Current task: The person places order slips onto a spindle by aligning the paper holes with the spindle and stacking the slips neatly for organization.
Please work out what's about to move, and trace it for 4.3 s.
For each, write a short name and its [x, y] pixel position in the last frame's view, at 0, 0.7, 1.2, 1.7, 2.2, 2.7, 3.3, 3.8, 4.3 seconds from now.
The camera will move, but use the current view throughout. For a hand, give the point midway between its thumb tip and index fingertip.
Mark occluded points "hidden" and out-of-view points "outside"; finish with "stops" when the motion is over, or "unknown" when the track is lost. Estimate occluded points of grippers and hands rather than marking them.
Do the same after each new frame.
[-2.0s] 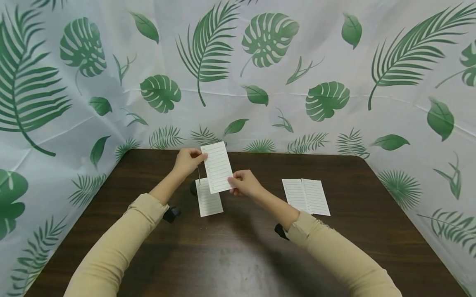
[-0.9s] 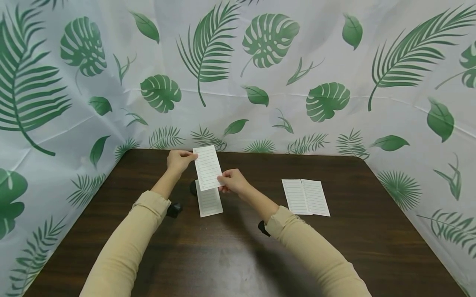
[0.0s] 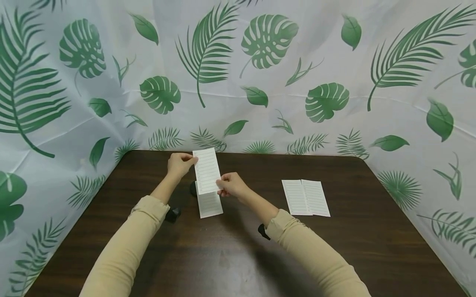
white lined order slip: [207, 171] [208, 173] [207, 181] [208, 184] [208, 187] [208, 191] [208, 195] stops
left hand: [204, 157] [203, 158] [202, 166] [203, 169] [204, 172] [203, 176] [204, 181] stops
right hand: [226, 185] [226, 188] [226, 194] [226, 197] [227, 201] [230, 205] [230, 209] stops

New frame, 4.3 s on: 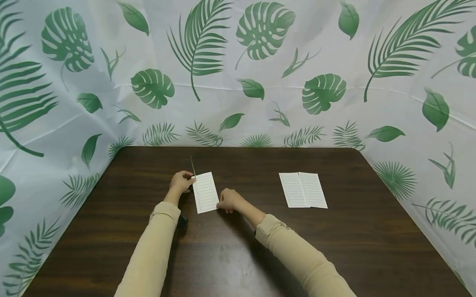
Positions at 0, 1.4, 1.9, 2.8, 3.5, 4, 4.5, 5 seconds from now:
white lined order slip: [292, 190] [292, 190] [292, 190] [292, 190] [292, 191] [286, 185] [281, 178] [276, 171]
right hand: [229, 207] [236, 206] [252, 200] [293, 185] [294, 186] [286, 182] [286, 169] [286, 174]

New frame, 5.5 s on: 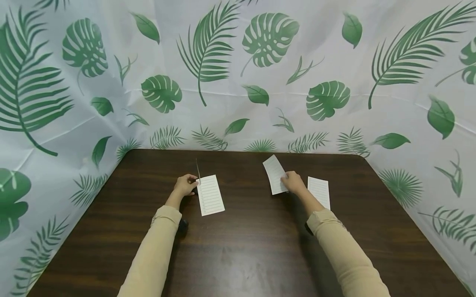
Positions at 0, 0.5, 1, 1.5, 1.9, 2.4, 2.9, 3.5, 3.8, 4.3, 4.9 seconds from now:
white lined order slip: [276, 175] [273, 176] [272, 176] [269, 179] [267, 181] [264, 182] [247, 189] [238, 191] [235, 190] [228, 186] [219, 176]
left hand: [207, 180] [207, 179] [206, 179] [200, 179] [198, 180] [208, 177] [235, 174] [235, 177] [233, 175] [225, 172] [213, 157]
right hand: [290, 179] [288, 181] [289, 183] [284, 188] [280, 189] [275, 187] [258, 193] [251, 203] [249, 206] [244, 201] [236, 192]

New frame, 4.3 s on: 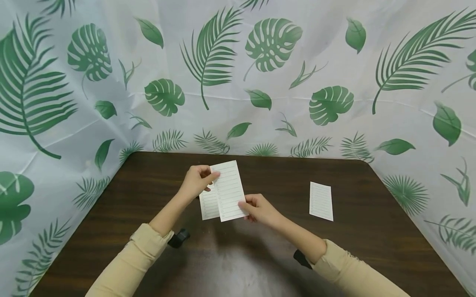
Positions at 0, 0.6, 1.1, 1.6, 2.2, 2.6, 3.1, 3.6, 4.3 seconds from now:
white lined order slip: [229, 191] [220, 180] [213, 173] [210, 174] [210, 172] [210, 172] [209, 172] [209, 173] [209, 179]
left hand: [227, 176] [215, 161] [210, 159] [207, 160] [207, 158] [207, 158] [207, 159] [206, 159] [207, 164]
right hand: [245, 205] [237, 197] [230, 189] [227, 189] [227, 186] [228, 186] [227, 188] [226, 190] [226, 195]

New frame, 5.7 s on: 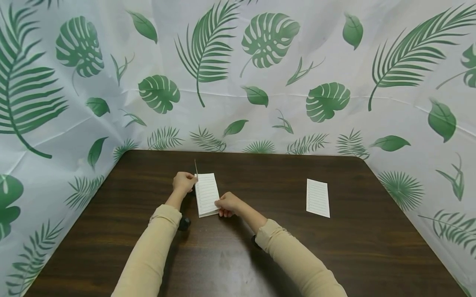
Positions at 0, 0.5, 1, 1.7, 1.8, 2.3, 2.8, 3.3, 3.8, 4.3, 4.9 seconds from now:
right hand: [226, 207] [227, 212] [227, 212] [230, 216] [231, 216] [233, 215] [245, 219] [262, 215] [289, 201] [318, 193] [327, 203]

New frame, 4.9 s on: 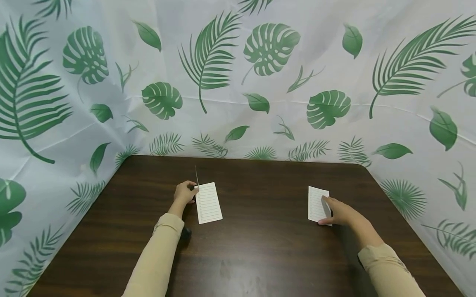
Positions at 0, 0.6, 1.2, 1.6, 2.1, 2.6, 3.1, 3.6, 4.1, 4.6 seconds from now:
white lined order slip: [319, 205] [321, 207] [315, 200] [316, 195] [314, 196] [310, 195] [301, 192] [293, 185] [285, 183] [270, 187]
left hand: [206, 186] [206, 187] [206, 187] [206, 187] [206, 187] [206, 187] [201, 184] [195, 180] [206, 185] [229, 183]
right hand: [329, 210] [329, 213] [328, 205] [329, 195] [329, 207] [324, 209] [313, 207] [304, 201] [298, 200] [286, 206]

